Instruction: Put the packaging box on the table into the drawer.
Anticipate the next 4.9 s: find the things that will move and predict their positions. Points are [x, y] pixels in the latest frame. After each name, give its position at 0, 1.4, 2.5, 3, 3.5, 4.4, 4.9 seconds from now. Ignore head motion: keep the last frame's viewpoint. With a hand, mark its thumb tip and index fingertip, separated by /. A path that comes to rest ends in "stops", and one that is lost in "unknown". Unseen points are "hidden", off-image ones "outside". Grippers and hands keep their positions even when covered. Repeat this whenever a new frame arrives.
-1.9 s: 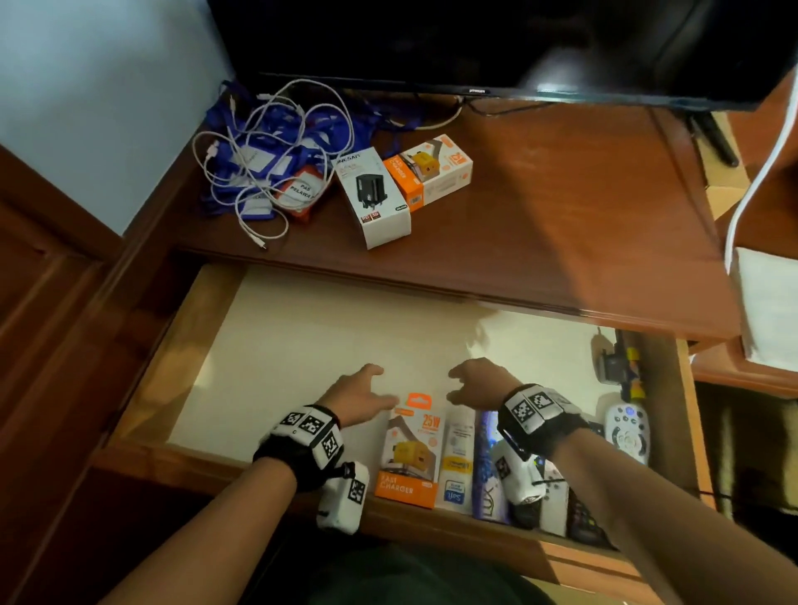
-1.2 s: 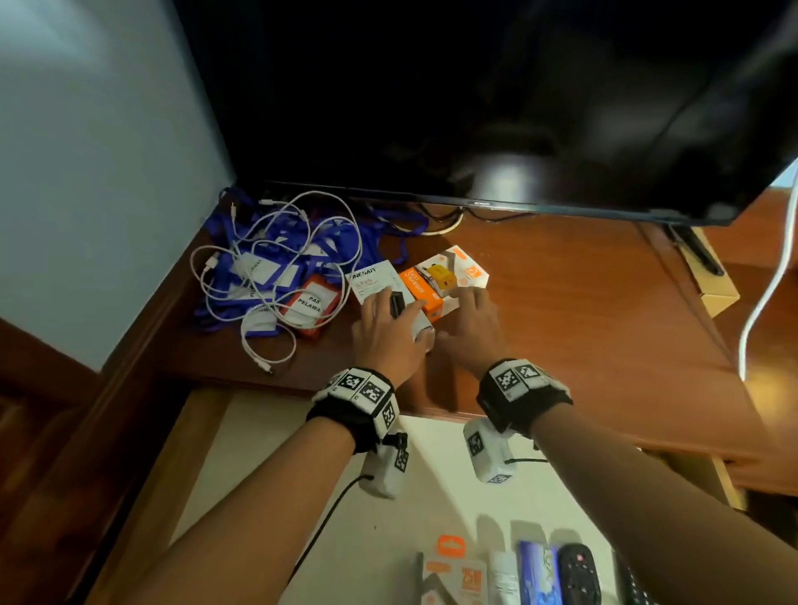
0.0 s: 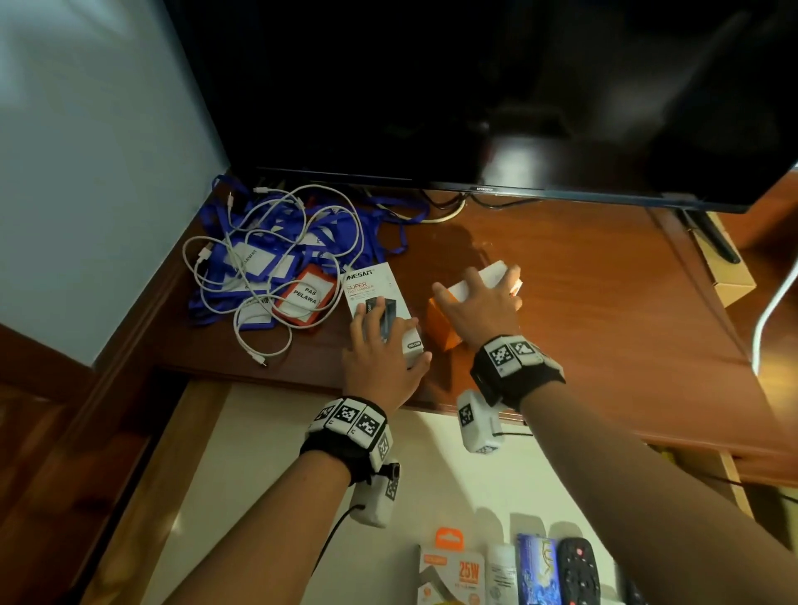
white charger box: [380, 309] [309, 504] [299, 544] [292, 560] [297, 562] [303, 534] [301, 584]
orange and white charger box: [468, 303] [375, 561] [334, 570] [348, 571] outside outside outside
left hand: [427, 353]/[403, 313] [346, 564]/[329, 514] [283, 563]/[298, 476] [275, 574]/[291, 483] [283, 568]/[299, 481] [389, 591]/[379, 529] [315, 561]/[294, 489]
right hand: [436, 288]/[458, 281] [367, 553]/[361, 526] [320, 551]/[339, 506] [343, 551]/[343, 506] [419, 549]/[427, 519] [432, 582]/[461, 557] [429, 572]/[462, 552]

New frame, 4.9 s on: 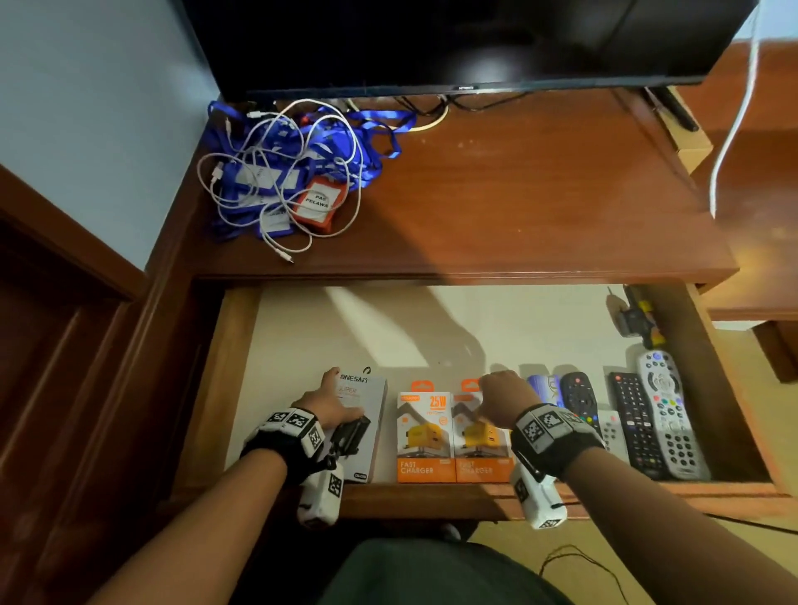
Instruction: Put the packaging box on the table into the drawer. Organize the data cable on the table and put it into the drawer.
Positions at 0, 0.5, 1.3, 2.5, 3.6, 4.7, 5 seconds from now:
white charger box: [357, 427] [371, 426] [366, 402] [366, 402] [366, 402] hidden hidden
thick white data cable: [284, 160] [284, 160] [284, 160] [258, 98] [280, 97] outside outside
left hand: [364, 412]/[334, 369] [376, 415]/[358, 368] [329, 334]/[332, 324] [226, 45]/[230, 19] outside [233, 8]/[243, 27] outside
right hand: [459, 403]/[483, 391] [457, 402]/[481, 391] [435, 261]/[447, 237] [415, 254]/[441, 226] [447, 148]/[440, 153] outside outside

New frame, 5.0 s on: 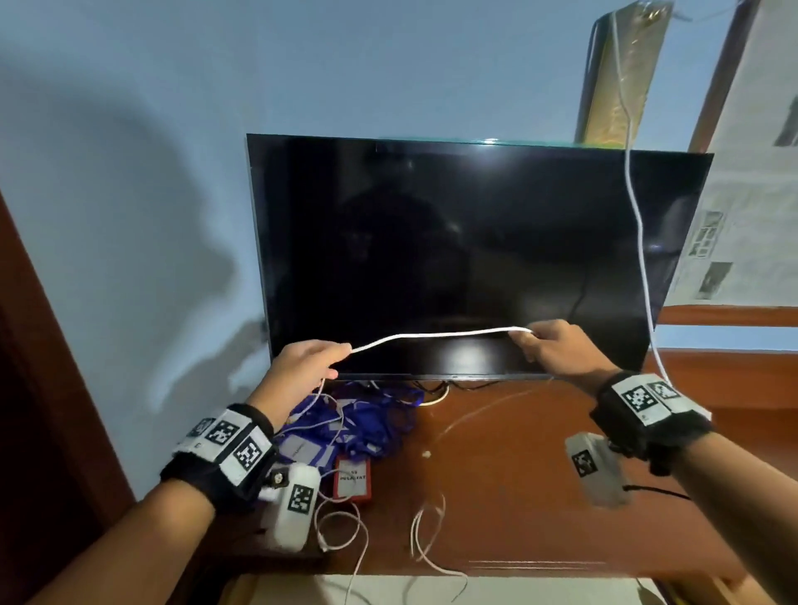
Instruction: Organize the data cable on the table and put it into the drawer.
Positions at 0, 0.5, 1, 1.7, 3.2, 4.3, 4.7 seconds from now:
thick white data cable: [436, 334] [466, 310] [397, 402] [448, 311] [447, 346] [412, 378] [457, 363]
left hand: [345, 341]/[350, 345] [300, 342]/[288, 352] [395, 295]/[419, 306] [388, 322]/[395, 336] [425, 338]/[446, 378] [411, 301]/[413, 351] [441, 337]/[451, 385]
right hand: [510, 328]/[532, 359] [603, 315]/[606, 339] [498, 328]/[498, 312] [503, 340]/[526, 347] [486, 320]/[495, 347] [433, 425]/[454, 437] [476, 335]/[479, 360]

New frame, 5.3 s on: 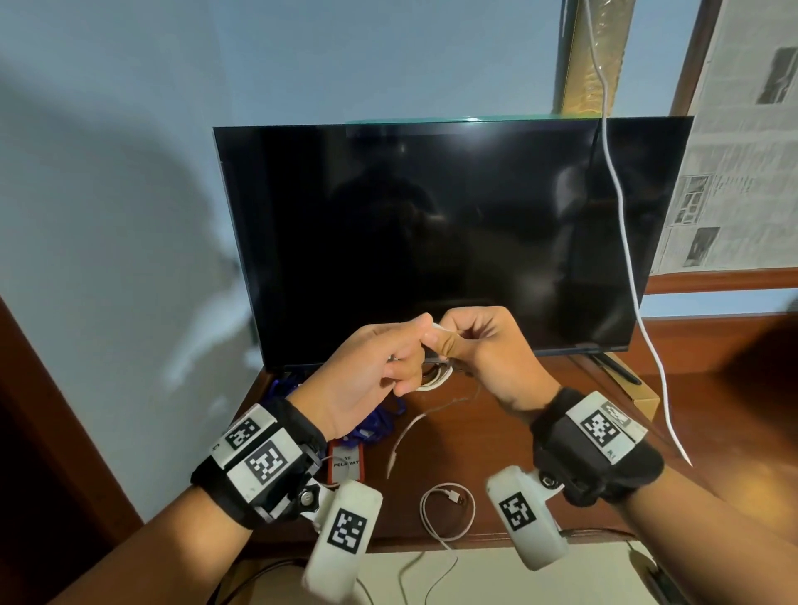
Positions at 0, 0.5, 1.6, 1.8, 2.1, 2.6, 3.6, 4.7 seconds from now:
thick white data cable: [434, 355] [420, 369] [388, 368] [409, 374] [383, 338] [393, 343] [428, 385] [399, 374]
left hand: [427, 319]/[400, 366] [401, 326]/[385, 373] [384, 316]/[401, 350] [410, 342]/[420, 371] [357, 306]/[381, 327] [366, 314]/[383, 338] [424, 344]/[417, 390] [386, 338]/[375, 365]
right hand: [427, 327]/[439, 357] [427, 362]/[439, 388] [420, 406]/[432, 425] [427, 367]/[427, 396] [443, 369]/[458, 407] [453, 361]/[464, 398] [443, 359]/[443, 363] [458, 385]/[471, 398]

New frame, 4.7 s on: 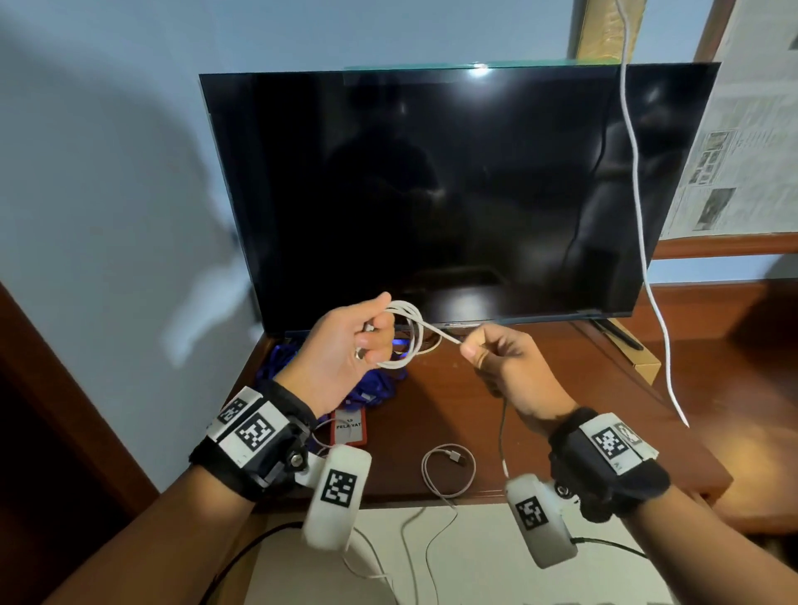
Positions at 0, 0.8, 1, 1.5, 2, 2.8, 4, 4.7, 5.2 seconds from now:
thick white data cable: [403, 334] [413, 364] [416, 362] [431, 387] [443, 389] [445, 377] [435, 394] [435, 384] [442, 389]
left hand: [389, 296]/[378, 324] [413, 311]/[432, 337] [420, 324]/[444, 335] [440, 345]/[423, 380] [439, 374]/[438, 386] [432, 353]/[442, 362] [419, 375]/[431, 382] [420, 361]/[431, 378] [427, 370]/[428, 371]
right hand: [463, 346]/[476, 358] [427, 362]/[423, 367] [441, 356]/[439, 344] [441, 357]/[438, 381] [447, 365]/[456, 394] [461, 372]/[446, 373] [428, 400]/[422, 401] [436, 400]/[440, 399] [443, 389]/[430, 388]

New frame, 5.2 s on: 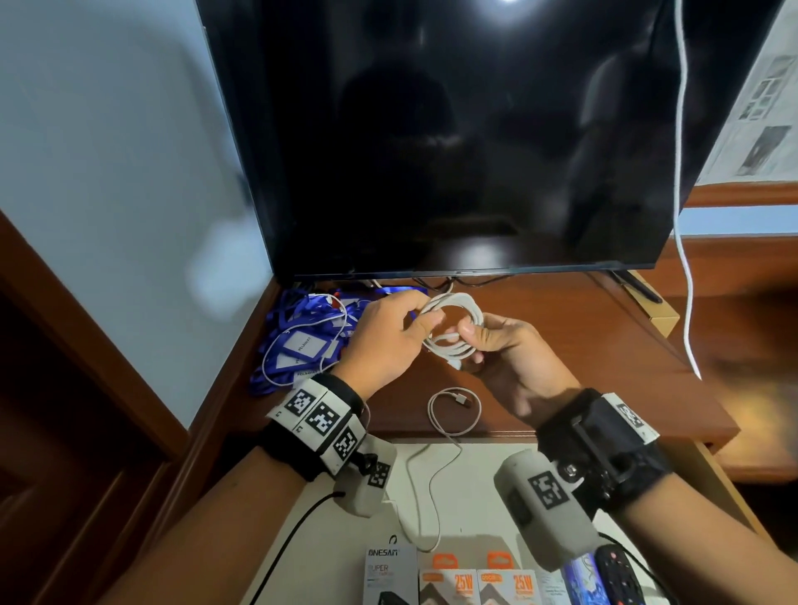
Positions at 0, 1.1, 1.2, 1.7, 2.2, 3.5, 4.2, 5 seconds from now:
thick white data cable: [451, 327] [428, 302] [428, 308] [444, 314] [449, 323] [367, 430] [374, 408] [387, 399]
left hand: [437, 308]/[438, 310] [413, 281]/[415, 288] [414, 285]/[418, 297] [428, 304]/[440, 316] [433, 314]/[448, 322] [354, 421]/[359, 415] [356, 400]/[365, 404] [380, 397]/[384, 404]
right hand: [453, 324]/[439, 326] [477, 322]/[488, 354] [473, 326]/[488, 352] [472, 320]/[468, 328] [461, 334]/[447, 330] [416, 412]/[410, 422] [411, 395]/[420, 420] [401, 396]/[403, 406]

